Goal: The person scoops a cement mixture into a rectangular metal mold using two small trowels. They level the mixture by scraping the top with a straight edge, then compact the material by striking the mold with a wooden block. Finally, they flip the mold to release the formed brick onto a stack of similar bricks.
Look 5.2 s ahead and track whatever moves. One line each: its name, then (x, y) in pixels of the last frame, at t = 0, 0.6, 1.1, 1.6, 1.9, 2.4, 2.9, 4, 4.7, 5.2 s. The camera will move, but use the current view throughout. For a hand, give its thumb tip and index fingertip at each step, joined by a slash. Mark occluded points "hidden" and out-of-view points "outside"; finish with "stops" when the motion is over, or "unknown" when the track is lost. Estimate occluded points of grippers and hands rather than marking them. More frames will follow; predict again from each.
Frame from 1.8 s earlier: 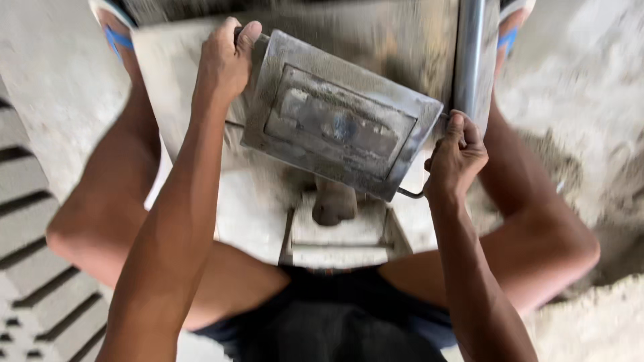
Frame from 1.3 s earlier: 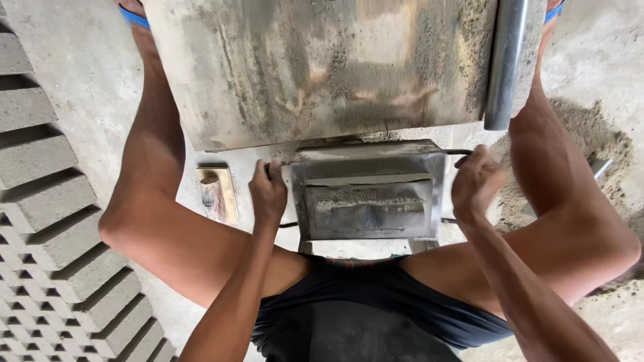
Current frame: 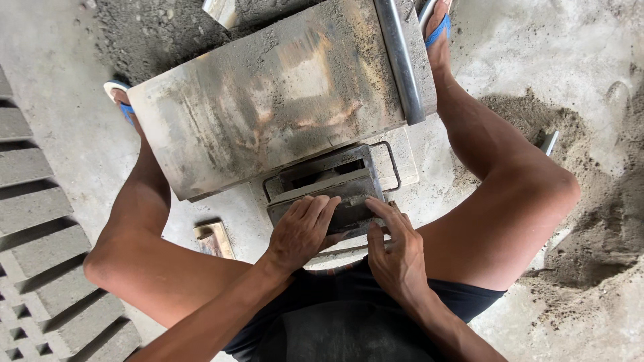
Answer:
worn gray metal plate: (342, 213) (157, 135) stops
fresh gray cement brick: (324, 189) (324, 189) (324, 189) (322, 192) (251, 86) hidden hidden hidden hidden hidden
left hand: (350, 241)/(338, 201) (187, 134)/(162, 136) (208, 175)/(237, 173) (238, 185)/(256, 187) (115, 99)/(158, 84) unknown
right hand: (375, 228)/(367, 206) (159, 123)/(140, 109) (348, 106)/(352, 112) (375, 156)/(368, 161) (336, 89)/(335, 84) unknown

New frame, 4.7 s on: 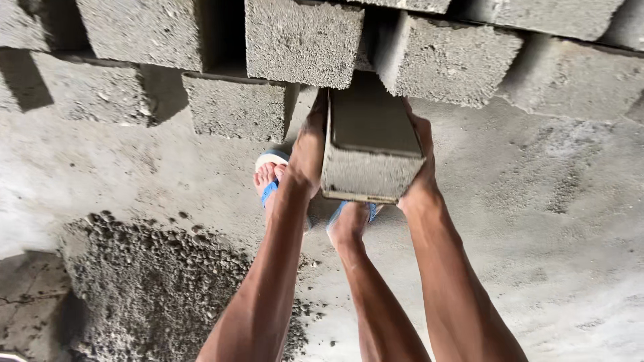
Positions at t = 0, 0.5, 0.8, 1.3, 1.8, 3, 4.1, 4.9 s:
fresh gray cement brick: (370, 141) (291, 134) (280, 133) (188, 144) hidden hidden hidden hidden
black riveted base plate: (360, 198) (293, 170) (287, 166) (299, 216) (287, 182) outside outside outside
left hand: (333, 127)/(333, 104) (233, 125)/(245, 130) (234, 161)/(210, 138) (264, 222)/(257, 210) (270, 251)/(263, 257) outside outside outside
right hand: (410, 119)/(393, 124) (318, 103)/(287, 108) (293, 109)/(276, 115) (300, 171)/(294, 175) (289, 150)/(288, 143) outside outside outside

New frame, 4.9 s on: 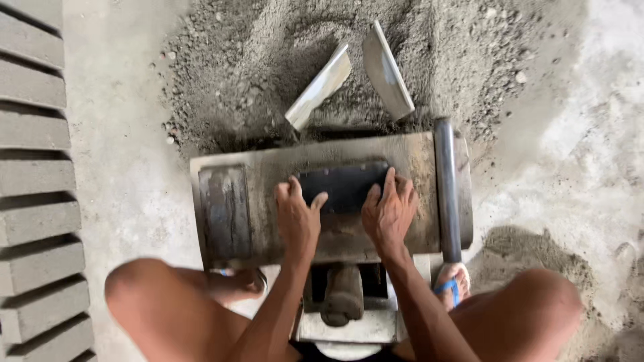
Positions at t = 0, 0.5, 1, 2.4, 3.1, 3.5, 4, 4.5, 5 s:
pale flat hand scraper: (319, 87) (319, 87) (319, 87) (319, 87) (258, 15) (268, 86) (285, 79) (271, 70) (301, 93)
pale flat hand scraper: (387, 70) (387, 70) (387, 70) (387, 70) (389, 17) (384, 63) (378, 69) (416, 49) (401, 80)
left hand: (327, 198)/(293, 185) (308, 212)/(307, 205) (288, 258)/(273, 260) (289, 80)/(276, 73) (251, 39)/(249, 33) (260, 101)/(257, 102) (283, 102)/(280, 97) (270, 119)/(263, 101) (279, 135)/(277, 124)
right hand: (379, 189)/(392, 173) (392, 259)/(397, 214) (414, 261)/(421, 247) (414, 70)/(422, 59) (381, 29)/(390, 42) (386, 67)/(389, 89) (378, 83)/(381, 89) (399, 79)/(390, 111) (424, 104)/(416, 128)

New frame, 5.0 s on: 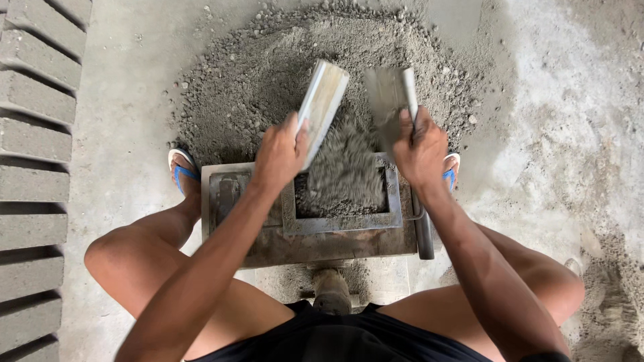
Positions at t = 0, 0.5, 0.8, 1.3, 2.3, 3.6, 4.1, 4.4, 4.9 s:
pale flat hand scraper: (320, 111) (333, 171) (304, 85) (297, 88) (303, 151) (311, 164) (331, 161) (313, 147) (270, 126)
pale flat hand scraper: (392, 106) (358, 197) (359, 113) (344, 122) (330, 177) (352, 178) (374, 244) (379, 177) (411, 119)
left hand: (304, 136)/(302, 130) (307, 178)/(316, 177) (294, 114)/(292, 105) (287, 109)/(286, 103) (295, 195)/(289, 174) (310, 212)/(302, 195) (309, 180)/(325, 160) (295, 171)/(312, 152) (261, 133)/(256, 125)
right hand: (411, 117)/(405, 135) (387, 200)/(380, 196) (376, 117)/(373, 119) (349, 120)/(349, 123) (359, 180)/(335, 178) (387, 188)/(358, 180) (395, 231)/(384, 233) (412, 201)/(401, 198) (411, 134)/(415, 141)

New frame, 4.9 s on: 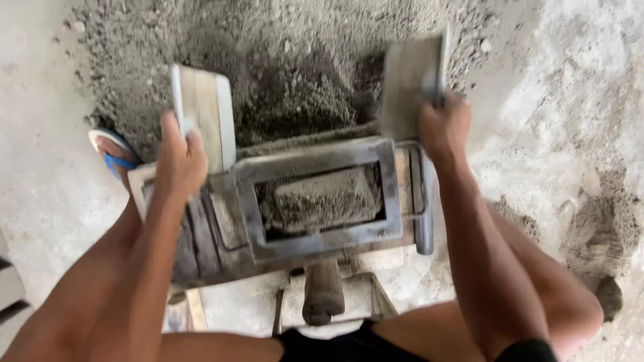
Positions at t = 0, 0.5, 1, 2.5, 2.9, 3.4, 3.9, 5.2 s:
pale flat hand scraper: (204, 119) (267, 77) stops
pale flat hand scraper: (415, 85) (353, 61) stops
wooden tamper block: (183, 310) hidden hidden outside (348, 244) (342, 220) (329, 274) (300, 250)
steel pipe: (424, 196) (424, 196) (424, 196) (424, 196) (424, 183) (473, 182) (383, 293) (365, 245)
left hand: (191, 135)/(181, 119) (196, 123)/(200, 129) (200, 188)/(203, 188) (114, 340)/(84, 284) (387, 250)/(363, 201) (385, 234)/(359, 194) (308, 270)/(288, 194) (292, 259)/(273, 199)
right hand: (414, 107)/(418, 115) (415, 103)/(421, 87) (449, 167)/(451, 150) (410, 182)/(405, 161) (402, 172)/(422, 161) (487, 175)/(474, 174) (360, 290)/(367, 254) (349, 267)/(342, 256)

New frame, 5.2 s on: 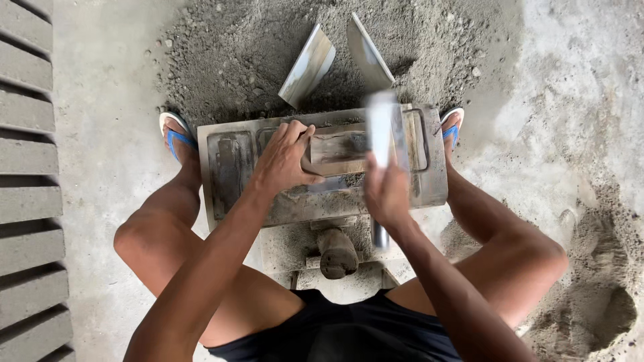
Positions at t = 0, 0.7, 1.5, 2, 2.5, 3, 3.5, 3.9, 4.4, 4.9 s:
wooden tamper block: (334, 151) (315, 144) (367, 137) (243, 116) (161, 305) (116, 319) hidden hidden hidden hidden
steel pipe: (380, 169) (348, 172) (421, 129) stops
gray metal scraper blade: hidden hidden hidden hidden hidden hidden hidden (562, 275) (526, 279) (451, 280)
left hand: (322, 184)/(313, 131) (309, 187)/(285, 134) (380, 163)/(373, 130) (270, 126)/(243, 90) (199, 290)/(176, 278) (137, 211)/(117, 208) (373, 186)/(345, 152) (557, 168)/(555, 141) (577, 273)/(562, 259) (579, 272)/(566, 260)
right hand: (370, 162)/(363, 170) (321, 168)/(329, 180) (412, 144)/(395, 137) (281, 128)/(250, 100) (199, 295)/(186, 268) (140, 205)/(106, 185) (378, 160)/(374, 131) (587, 240)/(593, 221) (523, 291)/(527, 290) (460, 279)/(452, 284)

